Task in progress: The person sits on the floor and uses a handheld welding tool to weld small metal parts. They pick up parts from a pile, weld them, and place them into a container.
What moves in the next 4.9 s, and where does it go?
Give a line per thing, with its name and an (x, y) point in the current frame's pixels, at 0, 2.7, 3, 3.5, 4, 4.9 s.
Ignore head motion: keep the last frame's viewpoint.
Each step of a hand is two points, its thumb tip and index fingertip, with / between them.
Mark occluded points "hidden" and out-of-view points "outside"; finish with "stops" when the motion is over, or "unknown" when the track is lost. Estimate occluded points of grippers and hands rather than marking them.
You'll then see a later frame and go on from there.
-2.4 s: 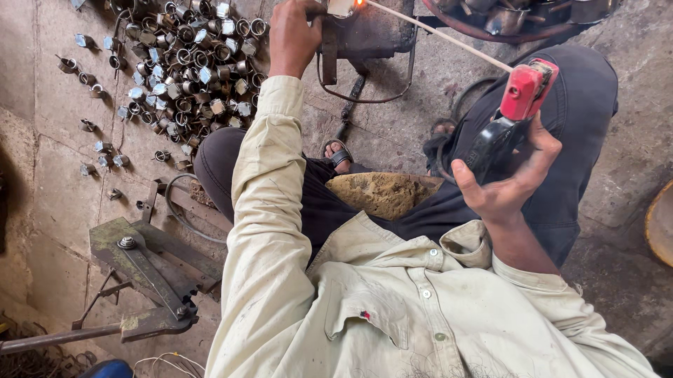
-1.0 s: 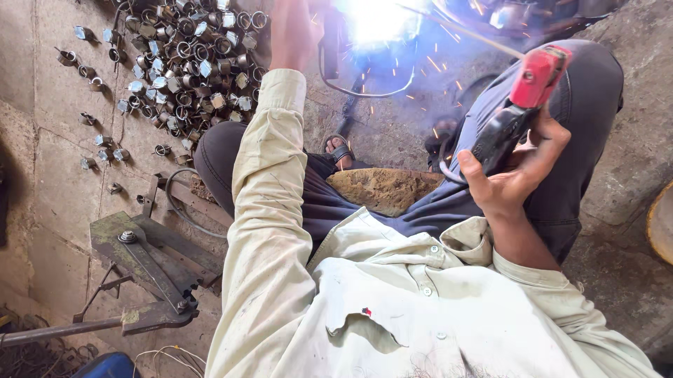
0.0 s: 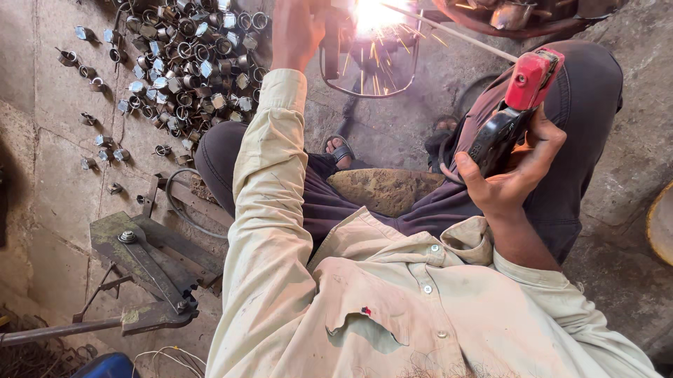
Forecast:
red and black welding electrode holder: (512, 109) (641, 130) (601, 135) (609, 192) stops
small steel cup with stem and plate: hidden hidden (347, 41) (380, 99) (383, 97) (357, 92)
right hand: (461, 153)/(531, 114) (670, 144)/(646, 105) (646, 139)/(608, 117) (656, 129)/outside (431, 124)/(423, 117) (411, 129)/(398, 125)

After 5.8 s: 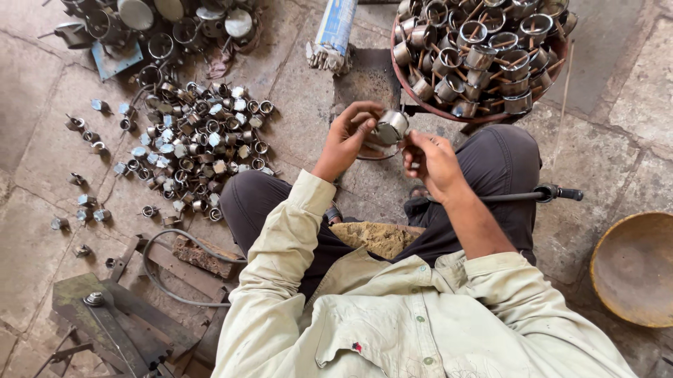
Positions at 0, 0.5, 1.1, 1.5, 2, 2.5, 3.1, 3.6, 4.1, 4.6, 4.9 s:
red and black welding electrode holder: (557, 193) (557, 193) (564, 188) (610, 171) (463, 90) (457, 90) (457, 99) (455, 100) (461, 101) (464, 98) (474, 108)
small steel cup with stem and plate: (390, 127) (341, 93) (345, 82) (345, 90) (341, 80) stops
left hand: (371, 121)/(380, 109) (330, 87)/(330, 87) (330, 90)/(332, 86) (307, 95)/(315, 89) (321, 89)/(319, 83) (322, 87)/(326, 85) stops
right hand: (415, 133)/(403, 144) (545, 209)/(535, 228) (570, 195)/(543, 193) (597, 198)/(611, 183) (433, 158)/(488, 120) (430, 172)/(476, 129) (431, 178)/(479, 138) (433, 175)/(478, 136) (432, 173)/(478, 133) (438, 168)/(484, 132) (447, 167)/(478, 140)

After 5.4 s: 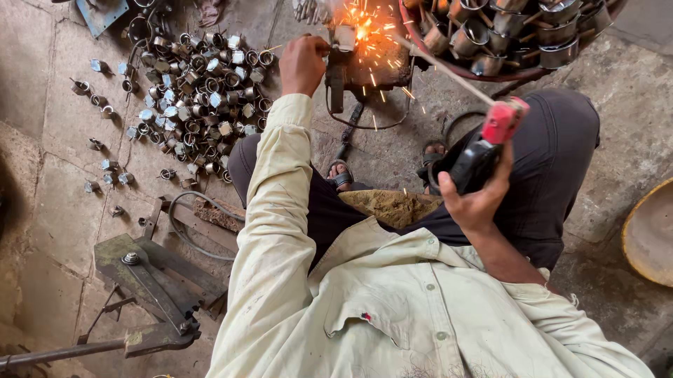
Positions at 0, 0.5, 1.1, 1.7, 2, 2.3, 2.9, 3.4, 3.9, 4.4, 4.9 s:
red and black welding electrode holder: (484, 147) (474, 143) (475, 140) (481, 136) (483, 138) (480, 139) stops
right hand: (442, 176)/(497, 135) (437, 175)/(489, 134) (440, 172)/(491, 129) (444, 169)/(494, 129) (443, 170)/(495, 129) (441, 171)/(492, 128) (440, 172)/(488, 128) (439, 172)/(487, 130) (438, 169)/(490, 127) (436, 167)/(486, 123) (440, 168)/(491, 129)

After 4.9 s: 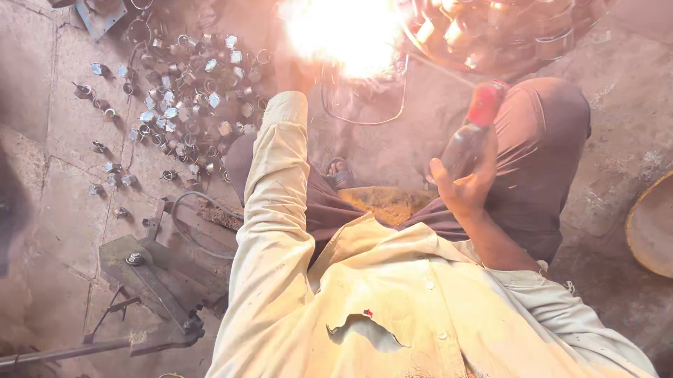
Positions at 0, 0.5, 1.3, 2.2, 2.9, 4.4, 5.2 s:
red and black welding electrode holder: (473, 128) (558, 150) (627, 124) (624, 139) (616, 137) (485, 133) (467, 131)
small steel cup with stem and plate: (334, 37) (334, 40) hidden (224, 105) hidden hidden hidden
small steel cup with stem and plate: hidden hidden hidden hidden (365, 24) (342, 38) (343, 37)
left hand: (312, 53)/(321, 49) (307, 52)/(315, 43) (180, 63)/(165, 55) (495, 10)/outside (351, 20)/(346, 13) (320, 48)/(320, 42) (323, 49)/(323, 42)
right hand: (436, 163)/(486, 122) (514, 159)/(578, 134) (598, 150)/(627, 116) (602, 156)/(617, 126) (589, 152)/(618, 124) (441, 167)/(509, 124) (435, 163)/(488, 122)

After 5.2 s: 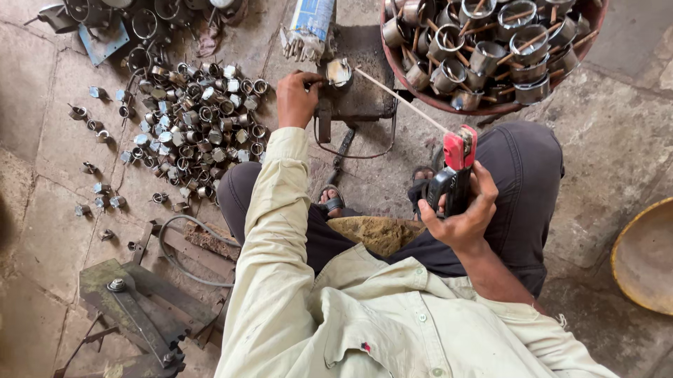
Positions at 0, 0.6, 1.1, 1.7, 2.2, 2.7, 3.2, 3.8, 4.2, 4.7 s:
red and black welding electrode holder: (454, 171) (450, 171) (456, 166) (454, 163) (463, 155) stops
right hand: (424, 199)/(474, 165) (422, 199)/(471, 163) (424, 198)/(475, 161) (422, 194)/(475, 157) (428, 189)/(486, 153) stops

